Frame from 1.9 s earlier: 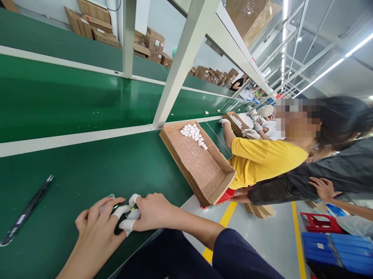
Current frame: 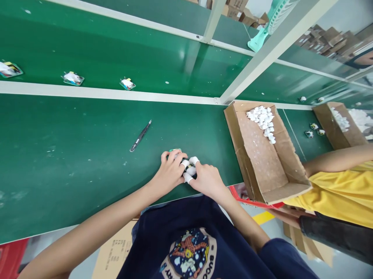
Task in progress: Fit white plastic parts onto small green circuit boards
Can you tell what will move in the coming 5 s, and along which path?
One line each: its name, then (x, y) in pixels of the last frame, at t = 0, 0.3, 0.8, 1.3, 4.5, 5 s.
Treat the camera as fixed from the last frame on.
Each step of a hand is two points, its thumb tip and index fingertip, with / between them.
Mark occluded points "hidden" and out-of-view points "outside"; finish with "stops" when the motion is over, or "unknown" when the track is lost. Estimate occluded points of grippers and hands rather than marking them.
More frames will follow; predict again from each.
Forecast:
small green circuit board: (73, 79) (73, 79) (73, 79) (73, 79) (183, 85) (179, 134)
left hand: (183, 171)/(186, 166) (183, 171)/(186, 166) (188, 173)/(186, 166) (187, 172)/(186, 166) (183, 94)/(180, 92) (171, 134)/(171, 125)
right hand: (189, 175)/(194, 169) (190, 172)/(194, 166) (192, 174)/(189, 168) (192, 174)/(189, 165) (206, 176)/(200, 174) (270, 145)/(266, 145)

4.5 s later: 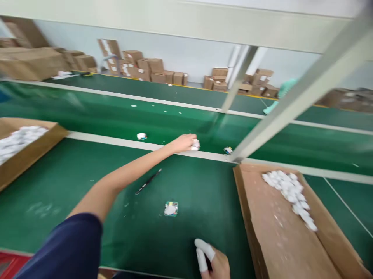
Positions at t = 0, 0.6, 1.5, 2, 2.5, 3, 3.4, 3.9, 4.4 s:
small green circuit board: (171, 208) (171, 208) (172, 211) (183, 227) (188, 222) (186, 222) (182, 226) (185, 224) (186, 227)
small green circuit board: (195, 145) (181, 182) (187, 186) stops
small white plastic part: hidden hidden (312, 226) (308, 224) (236, 223) (207, 229) (183, 228) stops
left hand: (197, 150)/(195, 148) (178, 184)/(182, 174) (173, 215)/(173, 203) (179, 230)/(187, 219) (181, 222)/(187, 214) (181, 224)/(183, 217) (182, 231)/(184, 220) (181, 230)/(182, 222) (182, 231)/(181, 229)
right hand: (201, 249)/(194, 242) (299, 235)/(297, 232) (316, 228)/(322, 229) (308, 228)/(314, 227) (235, 223)/(236, 220) (205, 231)/(205, 224) (187, 233)/(186, 224) (188, 230)/(193, 226) (183, 235)/(191, 223)

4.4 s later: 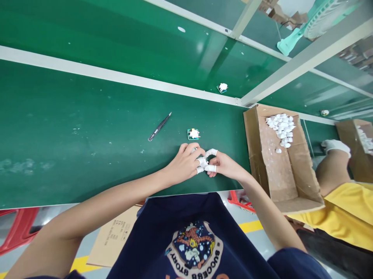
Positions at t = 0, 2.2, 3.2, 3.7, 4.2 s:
small green circuit board: (203, 164) (203, 177) (203, 177) (203, 177) (201, 170)
right hand: (203, 169)/(205, 160) (216, 183)/(210, 175) unknown

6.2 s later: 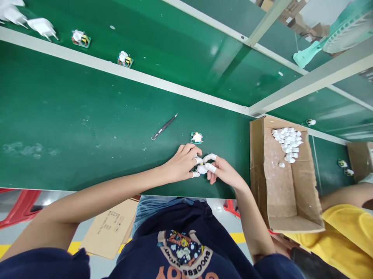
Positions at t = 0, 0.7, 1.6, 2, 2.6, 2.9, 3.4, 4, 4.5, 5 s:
right hand: (205, 166)/(204, 164) (204, 171)/(202, 162) (204, 166)/(204, 164) (202, 167)/(206, 167) (204, 174)/(203, 161) (204, 171)/(201, 165) (207, 181)/(202, 170) (206, 177)/(199, 169) (201, 166)/(201, 161) (199, 167)/(200, 162)

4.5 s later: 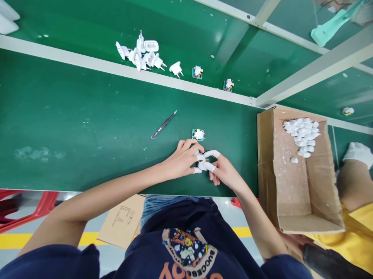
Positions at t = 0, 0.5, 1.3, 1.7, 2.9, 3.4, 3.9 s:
small green circuit board: (203, 164) (203, 163) (203, 164) (204, 164) (192, 34) (219, 81) (219, 81)
small green circuit board: hidden hidden hidden hidden (183, 147) (183, 147) (191, 146)
small green circuit board: (198, 73) (198, 73) (198, 73) (198, 73) (198, 73) (290, 75) (226, 144)
small white plastic part: (203, 166) (203, 165) (203, 166) (204, 166) (196, 31) (218, 79) (218, 79)
left hand: (200, 167)/(201, 162) (197, 166)/(200, 162) (200, 168)/(200, 161) (199, 168)/(200, 161) (177, 56)/(174, 44) (273, 85)/(274, 77) (210, 151)/(205, 141)
right hand: (203, 165)/(204, 159) (202, 166)/(202, 160) (202, 164)/(203, 159) (200, 165)/(202, 159) (213, 169)/(200, 166) (214, 170)/(203, 167) (298, 159)/(292, 150)

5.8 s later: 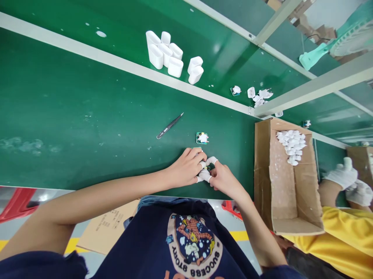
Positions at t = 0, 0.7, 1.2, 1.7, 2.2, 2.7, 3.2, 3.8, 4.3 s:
small green circuit board: (206, 171) (205, 169) (204, 170) (203, 170) (203, 171) (202, 170) (201, 170) stops
right hand: (205, 176)/(206, 169) (205, 172)/(205, 168) (206, 173)/(205, 167) (205, 176)/(213, 178) (204, 178)/(207, 174) (207, 175)/(206, 171) (207, 170)/(206, 169) (202, 169)/(207, 171) (202, 177)/(206, 172)

